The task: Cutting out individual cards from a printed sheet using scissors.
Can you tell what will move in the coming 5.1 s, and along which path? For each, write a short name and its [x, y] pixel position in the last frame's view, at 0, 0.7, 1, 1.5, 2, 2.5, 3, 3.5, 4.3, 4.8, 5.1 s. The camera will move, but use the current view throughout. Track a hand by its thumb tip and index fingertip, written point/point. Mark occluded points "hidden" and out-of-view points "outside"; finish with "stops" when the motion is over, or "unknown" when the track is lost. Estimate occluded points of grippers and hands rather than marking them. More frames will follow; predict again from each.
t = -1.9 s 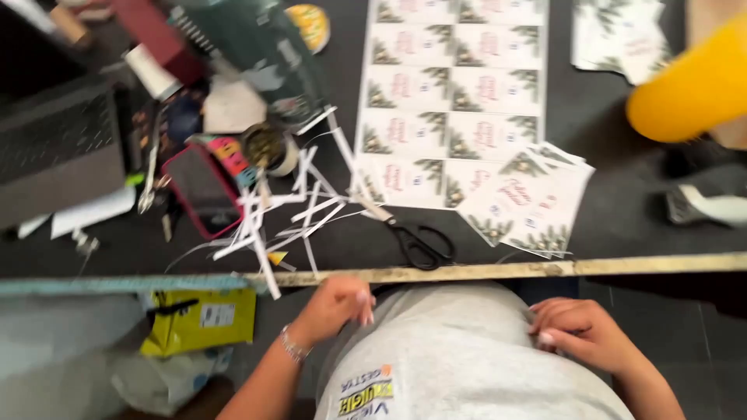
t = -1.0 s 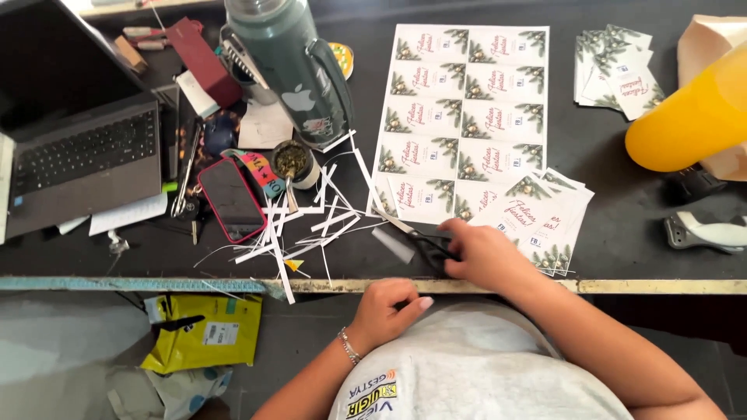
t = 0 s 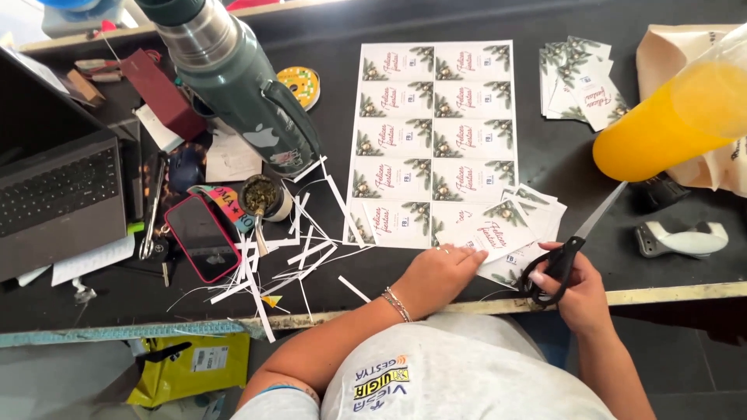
black-handled scissors: [574, 244] [561, 230] [514, 242] [571, 248] [542, 256] [520, 287] [495, 282] [486, 283] [493, 280] stops
single Felices fiestas greeting card: [487, 236] [450, 265] [450, 252] [460, 242] [434, 259] [405, 235] [404, 218] [406, 221] [415, 226] [429, 233] [433, 235]
left hand: [474, 268]/[483, 255] [428, 257]/[431, 247] [422, 282]/[413, 264] [426, 279]/[393, 226] [450, 278]/[454, 295] [425, 247]/[436, 262] [430, 239]/[438, 247] [435, 244]/[439, 249] [443, 250]/[446, 256] [458, 261]/[459, 266] [463, 263]/[463, 268]
right hand: [533, 279]/[544, 246] [532, 255]/[536, 241] [493, 272]/[494, 259] [499, 258]/[529, 248] [478, 278]/[503, 258] [473, 308]/[483, 282] [477, 319]/[476, 286] [474, 318]/[470, 289] [478, 313]/[472, 282] stops

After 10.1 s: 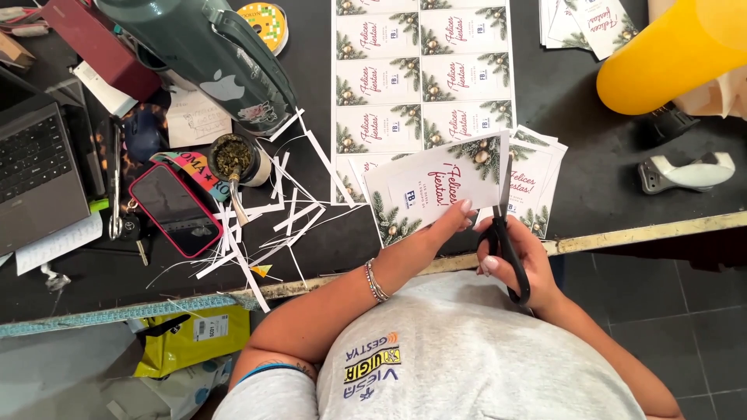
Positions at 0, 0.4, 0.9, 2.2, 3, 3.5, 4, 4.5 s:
single Felices fiestas greeting card: [435, 188] [436, 188] [436, 189] [439, 189] [440, 190] [440, 191] [442, 191] [448, 197]

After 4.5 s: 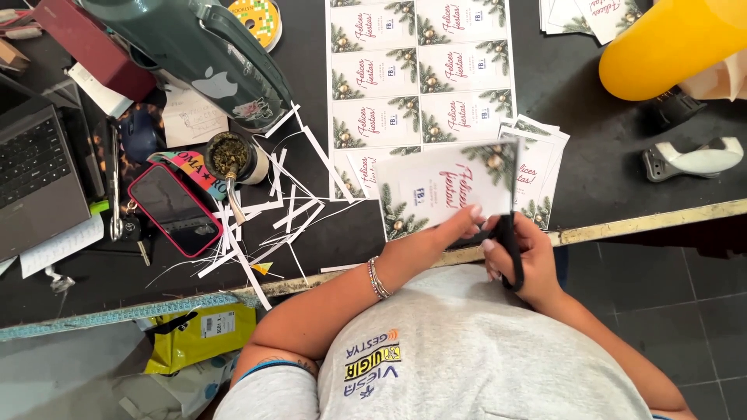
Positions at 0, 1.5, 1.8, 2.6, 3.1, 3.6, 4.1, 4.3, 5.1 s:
black-handled scissors: [508, 217] [511, 215] [500, 230] stops
single Felices fiestas greeting card: [446, 191] [439, 148] [424, 141] [446, 150] stops
left hand: [473, 210]/[473, 224] [437, 181]/[436, 190] [405, 178]/[401, 176] [424, 188]/[421, 179] stops
right hand: [485, 243]/[487, 230] [487, 244]/[487, 234] [483, 261]/[482, 247] stops

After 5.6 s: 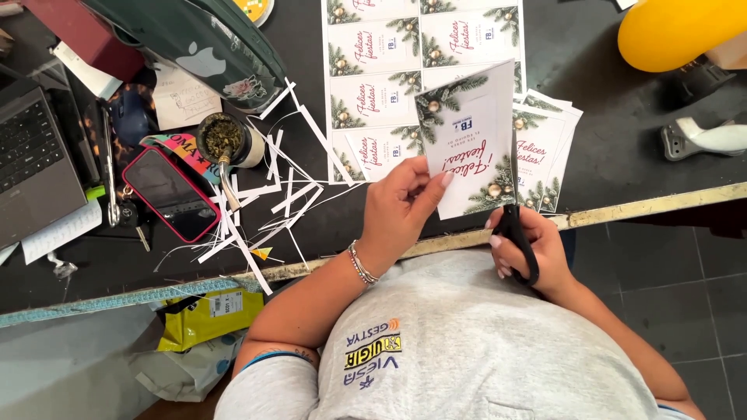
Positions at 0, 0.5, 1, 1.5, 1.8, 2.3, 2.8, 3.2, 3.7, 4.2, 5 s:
black-handled scissors: [512, 208] [511, 203] [513, 204] [520, 207] [523, 208] [524, 207] [524, 207] [533, 205] [539, 206] [539, 200] [540, 196]
single Felices fiestas greeting card: [469, 140] [473, 140] [474, 136] [482, 144] [486, 152] [487, 149] [489, 150] [498, 163] [505, 169] [504, 169] [506, 177]
left hand: [444, 178]/[441, 169] [448, 174]/[444, 166] [445, 170]/[444, 164] [457, 175]/[455, 167] [454, 185]/[451, 178] [460, 179]/[458, 172] [462, 180]/[460, 173] [469, 191]/[469, 181] [478, 195]/[477, 187] [477, 197]/[474, 189] [479, 202]/[478, 191]
right hand: [491, 239]/[489, 229] [491, 237]/[491, 225] [492, 235]/[492, 223] [494, 231]/[494, 224] [494, 225]/[499, 218] [493, 224]/[496, 215] [493, 224]/[497, 215] [498, 229]/[504, 215] [506, 231]/[514, 215] [503, 228]/[510, 212] [505, 223]/[514, 204]

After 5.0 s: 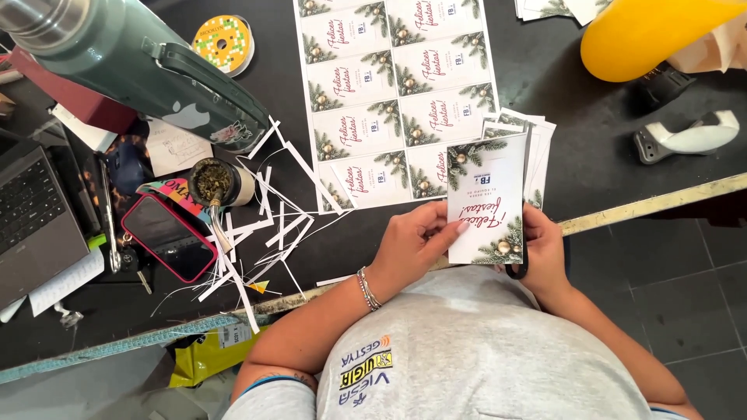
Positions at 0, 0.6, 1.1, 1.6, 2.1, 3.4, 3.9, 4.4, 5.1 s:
black-handled scissors: [523, 212] [517, 208] [541, 166] [572, 128] [520, 158] [480, 218] stops
single Felices fiestas greeting card: [486, 199] [478, 197] [449, 195] [455, 173] [414, 191] [397, 196] [403, 194] stops
left hand: [462, 225]/[461, 215] [456, 222]/[454, 213] [421, 208]/[414, 211] [374, 172]/[391, 186] [458, 198]/[459, 223] [460, 201]/[468, 216] [465, 200]/[473, 212] [467, 203]/[474, 215] [467, 206]/[475, 220]
right hand: [492, 242]/[499, 221] [482, 236]/[490, 221] [506, 201]/[516, 181] [512, 160]/[536, 144] [465, 196]/[487, 173] [461, 262]/[459, 233] [463, 253]/[462, 232] [463, 247]/[462, 236] [464, 247]/[466, 238]

